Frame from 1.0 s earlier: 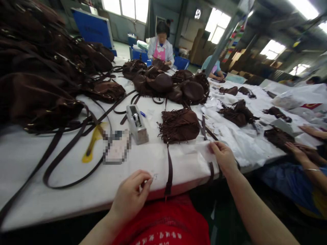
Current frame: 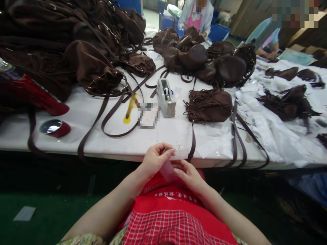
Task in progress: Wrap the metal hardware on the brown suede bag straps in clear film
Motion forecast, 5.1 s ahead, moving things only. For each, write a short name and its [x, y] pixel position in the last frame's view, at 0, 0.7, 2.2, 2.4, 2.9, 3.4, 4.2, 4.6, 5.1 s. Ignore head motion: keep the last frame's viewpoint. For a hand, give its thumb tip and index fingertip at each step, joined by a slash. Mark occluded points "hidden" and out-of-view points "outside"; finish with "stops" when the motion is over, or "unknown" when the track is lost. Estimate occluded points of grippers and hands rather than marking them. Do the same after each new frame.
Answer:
clear plastic strap sleeve: [169, 167] [167, 168] [177, 164] [169, 165] [168, 165] [171, 167] [180, 159] [179, 155] [184, 151]
left hand: [175, 150]/[174, 152] [174, 153]/[177, 162] [176, 167]/[172, 173] [171, 165]/[168, 169] [171, 168]/[167, 168] [176, 163]/[175, 164] [186, 145]/[186, 154] [186, 147]/[185, 150] [188, 141]/[188, 152]
right hand: [174, 169]/[171, 165] [180, 166]/[174, 172] [183, 147]/[179, 144] [189, 142]/[185, 138] [190, 142]/[186, 138] [189, 143]/[184, 141] [192, 133]/[188, 134] [196, 130]/[194, 131] [196, 129]/[194, 131]

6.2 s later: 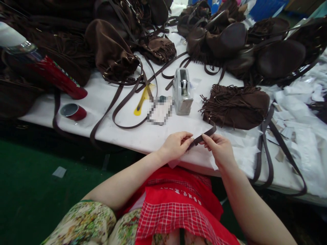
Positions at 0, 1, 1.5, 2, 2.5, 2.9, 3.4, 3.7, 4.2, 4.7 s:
brown fringed suede bag with straps: [237, 108] [238, 107] [239, 107] [235, 107] [235, 107] [235, 107] [235, 107] [237, 107] [236, 107] [230, 114]
clear plastic strap sleeve: [177, 161] [182, 157] [183, 155] [184, 146] [187, 144] [191, 142] [191, 142] [192, 143] [178, 149] [199, 144]
small piece of wrapping film: hidden hidden hidden [225, 157] [223, 157] [238, 156] [266, 134] [267, 131] hidden hidden
left hand: [194, 140]/[194, 137] [205, 150]/[196, 153] [205, 137]/[200, 148] [209, 123]/[202, 129] [215, 117]/[210, 116] [186, 134]/[187, 131] [175, 135]/[177, 133] [183, 154]/[179, 146] [179, 156]/[178, 165] [188, 158]/[192, 157]
right hand: [203, 135]/[203, 142] [207, 137]/[205, 143] [213, 131]/[213, 140] [233, 141]/[231, 142] [232, 163]/[225, 154] [249, 158]/[238, 150] [274, 142]/[264, 132] [236, 142]/[232, 131] [192, 145]/[191, 146] [192, 161]/[189, 162]

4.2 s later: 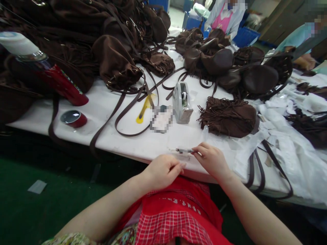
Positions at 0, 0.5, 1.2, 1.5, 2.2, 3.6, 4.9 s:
brown fringed suede bag with straps: [229, 118] [225, 124] [225, 123] [225, 123] [225, 126] [226, 124] [221, 123]
clear plastic strap sleeve: [182, 157] [200, 151] [196, 155] [213, 148] [213, 146] [203, 128] [204, 135]
left hand: [184, 163]/[182, 172] [194, 165]/[196, 163] [203, 152]/[197, 161] [201, 141]/[202, 141] [206, 142]/[210, 144] [209, 132]/[208, 133] [203, 139]/[197, 144]
right hand: [193, 153]/[192, 153] [196, 167]/[193, 168] [204, 150]/[198, 144] [210, 143]/[208, 142] [210, 145]/[211, 148] [211, 131]/[210, 134] [214, 129]/[211, 138]

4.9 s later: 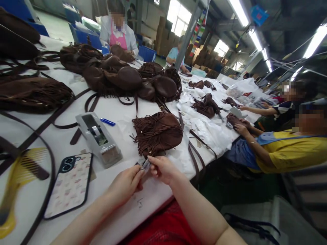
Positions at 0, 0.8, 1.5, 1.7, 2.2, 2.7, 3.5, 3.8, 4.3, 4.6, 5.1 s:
brown fringed suede bag with straps: [158, 134] [157, 134] [157, 134] [158, 134] [158, 134] [157, 135] [157, 136] [156, 136] [155, 138] [152, 139] [150, 141]
clear plastic strap sleeve: [145, 164] [144, 162] [144, 163] [145, 163] [145, 162] [145, 163] [143, 163] [141, 163] [142, 165] [138, 165] [136, 170]
tan paper strip: hidden hidden hidden hidden [194, 144] [198, 146] [199, 141] [159, 170] [142, 177] [142, 180] [135, 167]
left hand: [144, 171]/[142, 180] [142, 169]/[140, 176] [143, 169]/[141, 175] [143, 169]/[140, 175] [143, 170]/[141, 176] [143, 170]/[141, 175] [142, 169]/[138, 177] [137, 162]/[138, 170] [139, 164]/[139, 173] [136, 164]/[132, 173] [136, 174]/[138, 178]
right hand: [148, 156]/[152, 164] [199, 148]/[201, 144] [199, 145]/[199, 146] [199, 146]/[200, 148] [199, 145]/[200, 147] [201, 154]/[202, 156] [200, 148]/[201, 147] [166, 172]/[170, 176] [140, 173]/[143, 174] [141, 188]/[141, 175] [134, 168]/[138, 169]

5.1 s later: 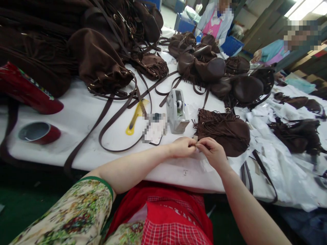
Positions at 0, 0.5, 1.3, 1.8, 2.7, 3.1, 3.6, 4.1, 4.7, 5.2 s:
piece of clear tape: hidden hidden hidden hidden [187, 120] [184, 112] [194, 125] [199, 151] [197, 147] [197, 145]
left hand: [196, 149]/[195, 153] [200, 149]/[195, 153] [202, 148]/[195, 145] [198, 152]/[197, 155] [200, 145]/[195, 150] [198, 147]/[194, 151] [199, 147]/[196, 151] [198, 145]/[196, 151] [198, 143]/[197, 147] [196, 142]/[197, 146]
right hand: [199, 145]/[199, 148] [201, 140]/[198, 138] [200, 143]/[198, 144] [200, 147]/[197, 148] [194, 119]/[190, 119] [186, 116]/[185, 119] [193, 130]/[194, 132] [202, 154]/[201, 158] [197, 153]/[195, 155] [193, 147]/[193, 154]

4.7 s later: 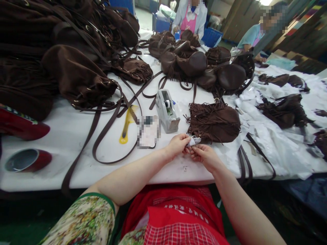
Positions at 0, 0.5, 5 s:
brown fringed suede bag with straps: [214, 122] [214, 122] [233, 131]
right hand: [192, 148]/[191, 150] [188, 143]/[190, 149] [197, 122]/[194, 123]

